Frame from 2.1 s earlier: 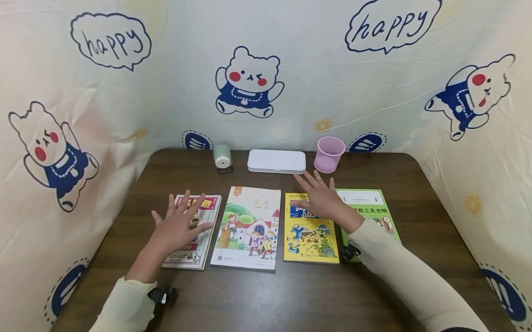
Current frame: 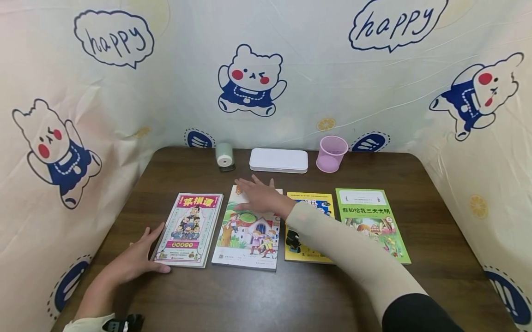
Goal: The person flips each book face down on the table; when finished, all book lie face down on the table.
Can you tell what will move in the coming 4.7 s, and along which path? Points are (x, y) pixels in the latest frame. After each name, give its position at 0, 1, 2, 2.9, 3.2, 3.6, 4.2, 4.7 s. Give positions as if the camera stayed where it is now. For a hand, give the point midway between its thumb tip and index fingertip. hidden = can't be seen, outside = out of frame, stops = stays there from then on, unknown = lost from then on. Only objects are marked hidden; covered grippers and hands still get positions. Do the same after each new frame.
pale book with magenta title banner: (190, 229) (190, 229) (186, 227) (186, 220) (188, 218) (192, 216) (197, 214) (189, 212)
left hand: (159, 245) (158, 246) (156, 239) (155, 228) (158, 227) (164, 228) (175, 230) (172, 231)
right hand: (226, 194) (209, 202) (209, 203) (208, 201) (206, 198) (192, 189) (185, 172) (183, 171)

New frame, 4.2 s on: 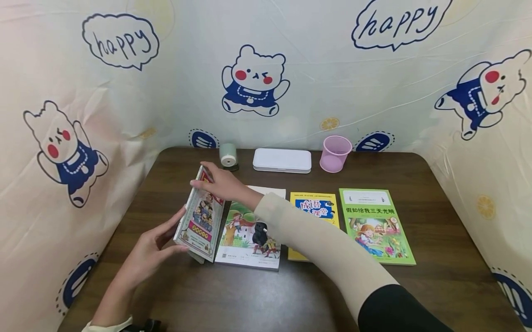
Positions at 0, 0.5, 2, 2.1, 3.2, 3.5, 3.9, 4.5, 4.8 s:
left hand: (179, 228) (176, 230) (204, 236) (204, 237) unknown
right hand: (189, 172) (187, 170) (216, 189) (217, 191) (217, 196) (217, 197) (218, 196) (225, 195) (231, 196)

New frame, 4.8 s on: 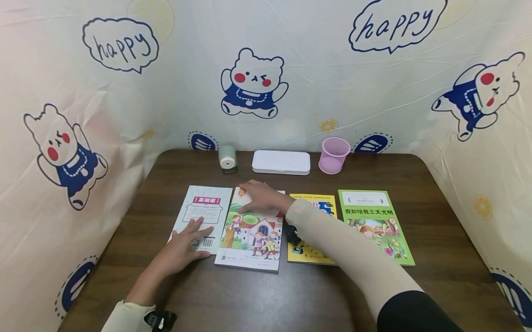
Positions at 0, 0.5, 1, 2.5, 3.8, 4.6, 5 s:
white book with colorful house illustration: (251, 229) (251, 229) (251, 229) (251, 229) (253, 226) (256, 220) (256, 219)
right hand: (231, 197) (246, 198) (259, 199) (271, 200) stops

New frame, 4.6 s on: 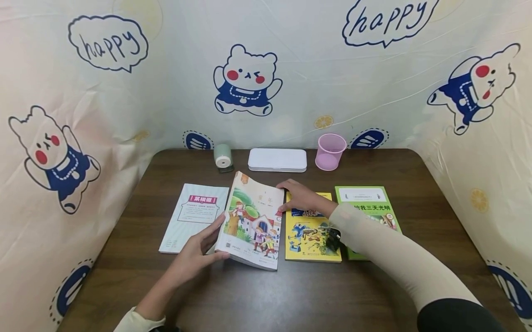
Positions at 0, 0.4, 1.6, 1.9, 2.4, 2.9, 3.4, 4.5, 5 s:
white book with colorful house illustration: (252, 219) (253, 218) (251, 215) (240, 213) (232, 213) (244, 212) (249, 216) (256, 225) (258, 225)
left hand: (220, 234) (222, 234) (227, 234) (221, 235) (224, 240) (241, 241) (254, 242) (250, 259) (250, 256)
right hand: (268, 198) (267, 197) (236, 167) (229, 165) (230, 167) (245, 170) (256, 176) (270, 190) (274, 194)

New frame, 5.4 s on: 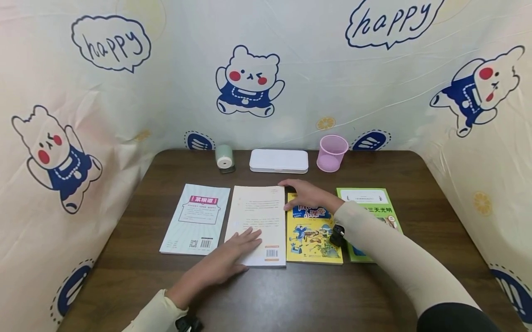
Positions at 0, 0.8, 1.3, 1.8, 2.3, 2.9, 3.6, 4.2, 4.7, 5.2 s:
right hand: (273, 196) (271, 197) (272, 196) (285, 197) (299, 199) (318, 202) stops

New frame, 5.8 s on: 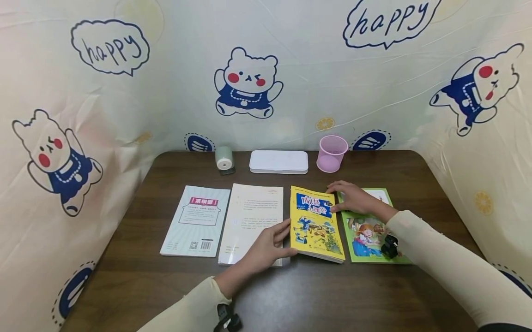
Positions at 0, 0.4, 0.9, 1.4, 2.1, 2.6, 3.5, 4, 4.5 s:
yellow book with blue title: (316, 223) (315, 220) (314, 218) (312, 218) (306, 216) (300, 214) (297, 215) (303, 218) (307, 221)
left hand: (288, 234) (291, 228) (293, 227) (293, 226) (294, 227) (295, 231) (297, 235) (292, 244) (293, 247)
right hand: (320, 202) (319, 200) (317, 199) (305, 191) (296, 184) (293, 176) (293, 176) (301, 177) (308, 182)

